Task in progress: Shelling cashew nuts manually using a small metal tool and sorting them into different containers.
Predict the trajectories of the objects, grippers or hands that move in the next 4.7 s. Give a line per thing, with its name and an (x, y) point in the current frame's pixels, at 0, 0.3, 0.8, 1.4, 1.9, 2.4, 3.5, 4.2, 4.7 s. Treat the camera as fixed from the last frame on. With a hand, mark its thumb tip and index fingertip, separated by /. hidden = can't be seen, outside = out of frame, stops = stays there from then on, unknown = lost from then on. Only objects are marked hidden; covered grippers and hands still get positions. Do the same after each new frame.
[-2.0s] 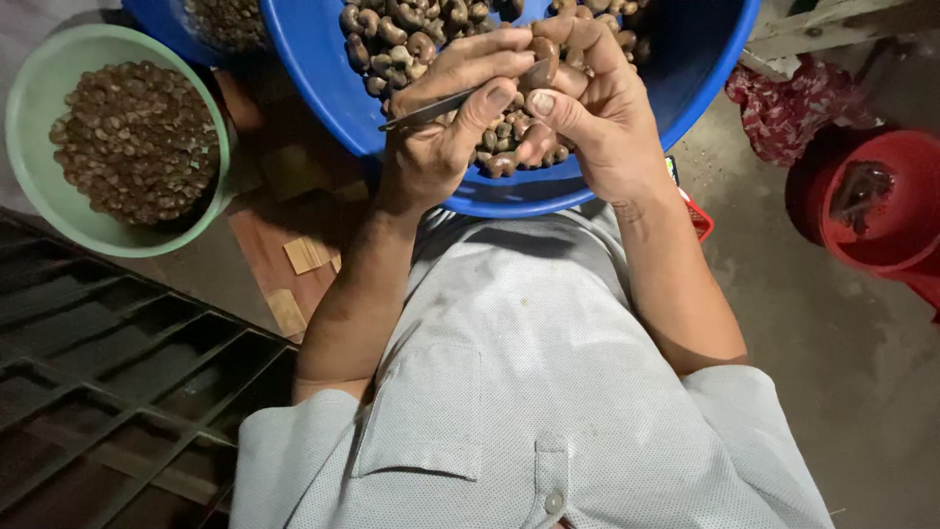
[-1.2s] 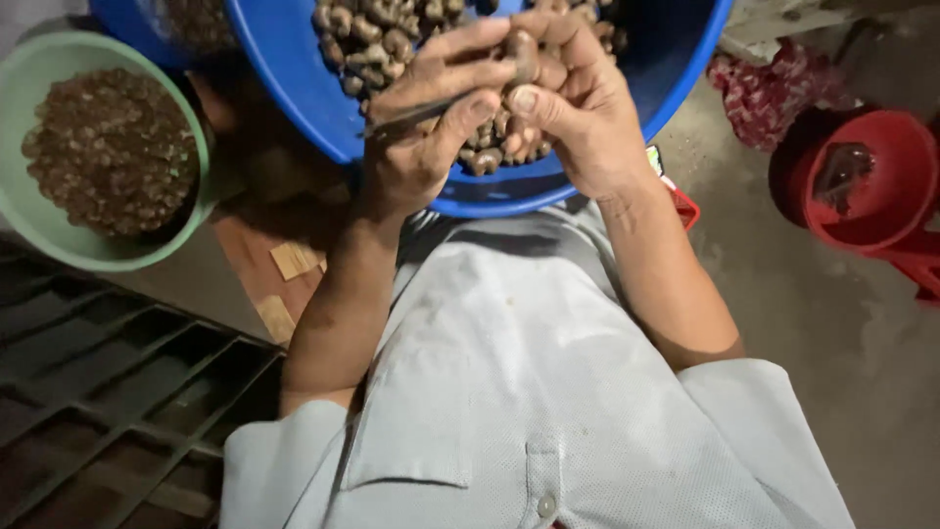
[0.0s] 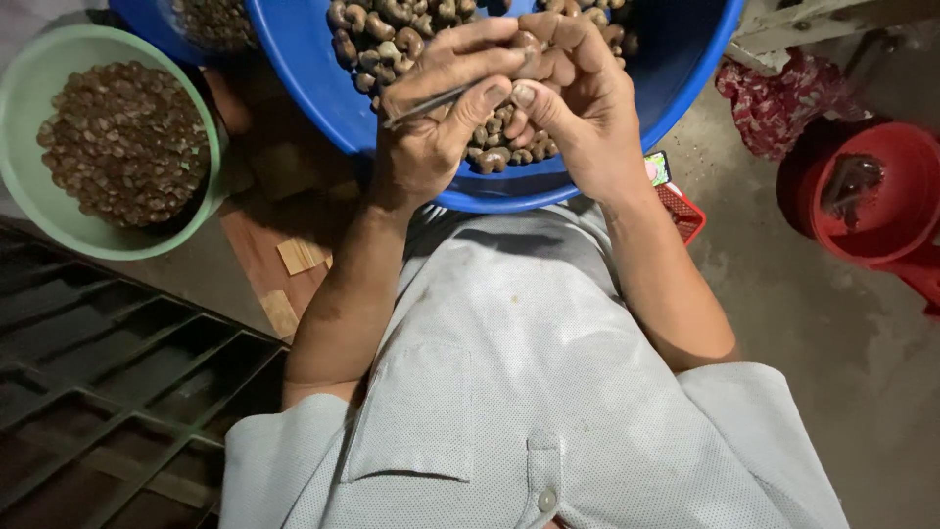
small metal shelling knife: (436, 103) (430, 94) (427, 94) (425, 93) (442, 103) (433, 96) (425, 101) (358, 100) (416, 124)
large blue basin of cashews: (492, 32) (492, 32) (492, 32) (492, 32) (492, 32) (492, 32) (492, 32) (492, 32) (557, 49)
brown cashew nut: (526, 53) (523, 57) (519, 51) (521, 58) (527, 58) (513, 66) (517, 68) (730, 150) hidden
left hand: (502, 86)/(516, 55) (498, 71)/(511, 42) (491, 71)/(508, 43) (488, 65)/(503, 42) (503, 80)/(516, 54) (494, 65)/(503, 45) (490, 81)/(503, 55) (409, 81)/(439, 49) (476, 96)/(470, 82)
right hand: (513, 86)/(519, 26) (509, 87)/(526, 31) (513, 82)/(521, 19) (508, 87)/(517, 28) (504, 88)/(516, 32) (502, 95)/(506, 43) (522, 98)/(509, 36) (753, 111)/(761, 102) (647, 235)/(651, 239)

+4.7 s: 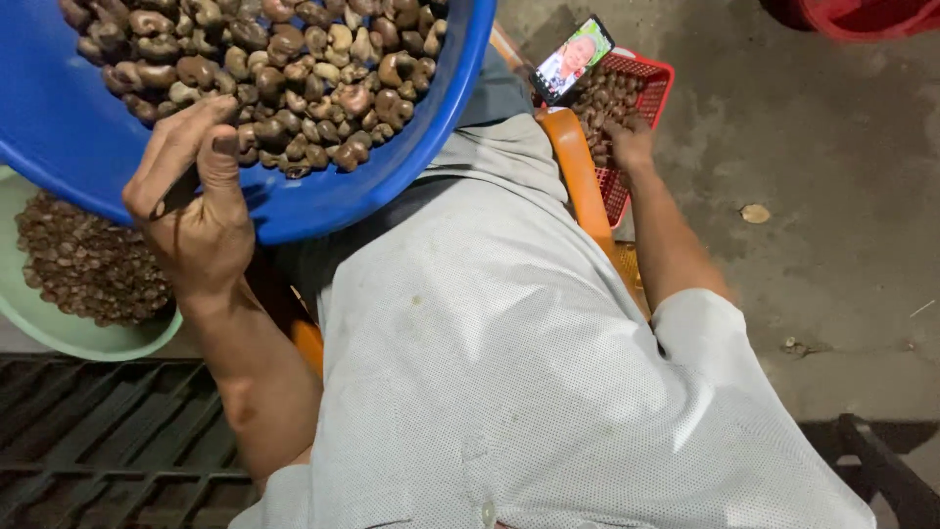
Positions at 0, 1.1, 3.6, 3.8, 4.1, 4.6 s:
small metal shelling knife: (182, 188) hidden (181, 160) (183, 160) (180, 160) (64, 195)
large blue basin of cashews: (235, 44) (45, 10) (115, 19) (115, 3) outside (156, 58)
left hand: (225, 126)/(230, 102) (227, 140)/(220, 122) (194, 136)/(170, 94) (193, 133)/(180, 95) (193, 128)/(179, 91) (53, 150)/(82, 87)
right hand: (606, 122)/(613, 124) outside unknown

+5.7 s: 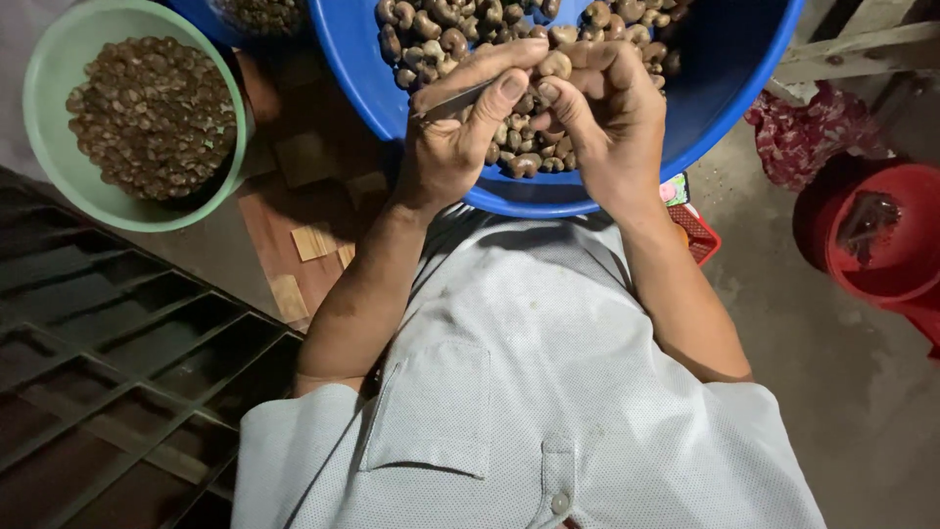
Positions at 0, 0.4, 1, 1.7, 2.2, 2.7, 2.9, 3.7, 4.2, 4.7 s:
right hand: (547, 84)/(562, 68) (566, 73)/(556, 48) (576, 67)/(555, 50) (542, 88)/(549, 36) (542, 88)/(550, 26) (554, 87)/(548, 34) (554, 86)/(545, 34) (556, 81)/(541, 37) (549, 90)/(541, 42) (547, 97)/(543, 52)

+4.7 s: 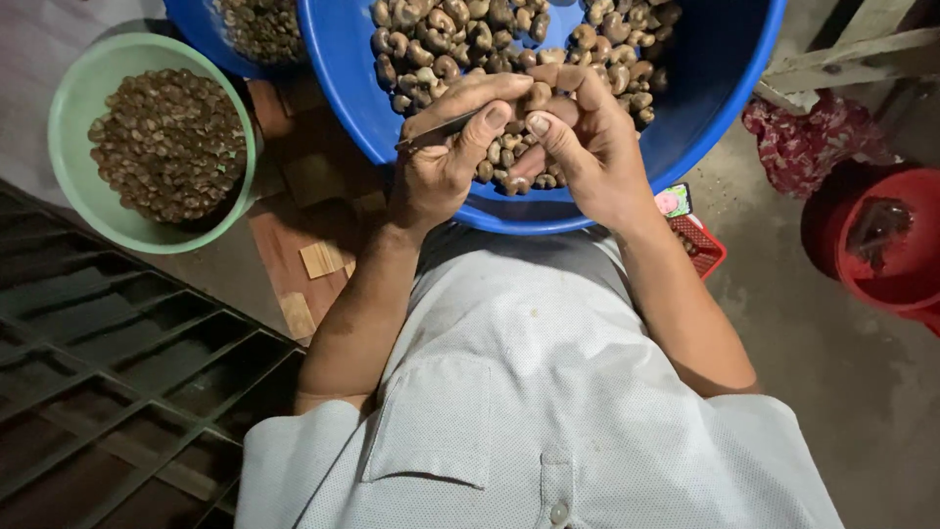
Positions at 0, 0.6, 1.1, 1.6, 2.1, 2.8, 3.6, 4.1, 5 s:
small metal shelling knife: (445, 131) (449, 137) (437, 130) (445, 135) (451, 128) (446, 129) (457, 141) (451, 144) (444, 150)
tan cashew nut: (538, 97) (547, 99) (635, 112) hidden hidden hidden hidden hidden hidden
left hand: (504, 114)/(527, 90) (509, 121)/(530, 96) (497, 108)/(517, 79) (503, 114)/(524, 93) (505, 104)/(523, 89) (498, 105)/(517, 88) (514, 128)/(534, 108) (513, 131)/(533, 114) (504, 146)/(531, 124)
right hand: (533, 121)/(529, 78) (540, 118)/(544, 82) (653, 108)/(679, 91) (684, 240)/(692, 243) (784, 154)/(801, 144) (585, 92)/(608, 63) (533, 138)/(539, 86) (527, 141)/(544, 93) (551, 143)/(545, 93)

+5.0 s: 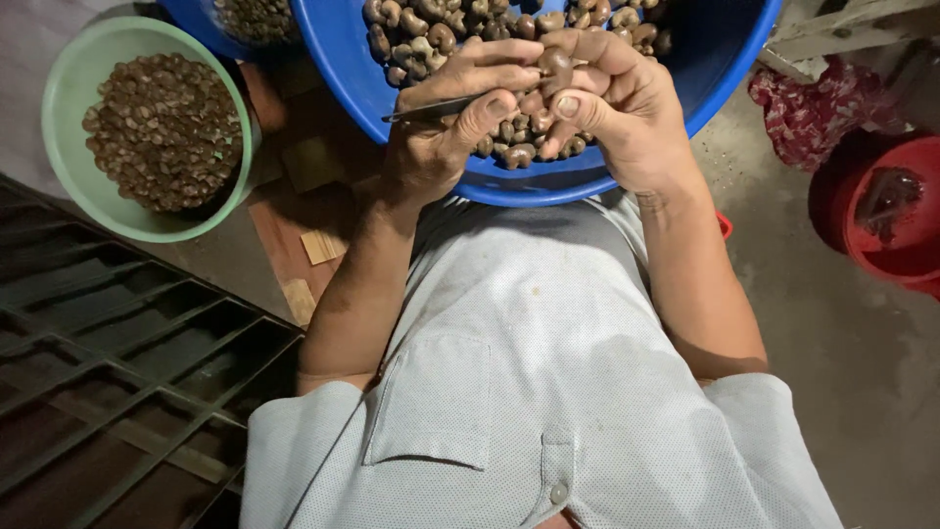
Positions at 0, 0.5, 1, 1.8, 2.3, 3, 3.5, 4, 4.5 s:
small metal shelling knife: (441, 109) (442, 112) (446, 109) (445, 107) (452, 111) (450, 101) (454, 108) (461, 109) (450, 107)
right hand: (553, 102)/(546, 50) (558, 107)/(544, 49) (553, 100)/(553, 49) (532, 99)/(553, 51) (533, 95)/(565, 72) (557, 85)/(571, 56) (564, 74)/(556, 39) (543, 84)/(539, 40) (543, 86)/(537, 45)

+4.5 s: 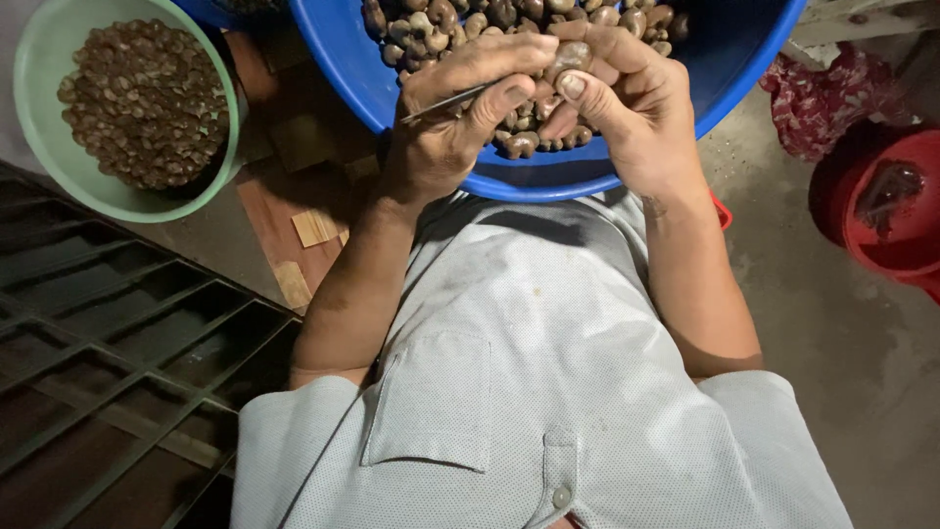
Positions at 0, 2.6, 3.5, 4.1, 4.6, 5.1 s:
small metal shelling knife: (458, 98) (466, 85) (483, 125) (445, 95) stops
brown cashew nut: hidden hidden (578, 46) (553, 51) stops
left hand: (529, 93)/(553, 63) (525, 58)/(547, 46) (555, 105)/(583, 73) (516, 74)/(547, 56) stops
right hand: (559, 77)/(554, 29) (583, 27)/(593, 31) (577, 78)/(590, 60) (550, 82)/(573, 65) (552, 77)/(580, 67) (552, 74)/(580, 72)

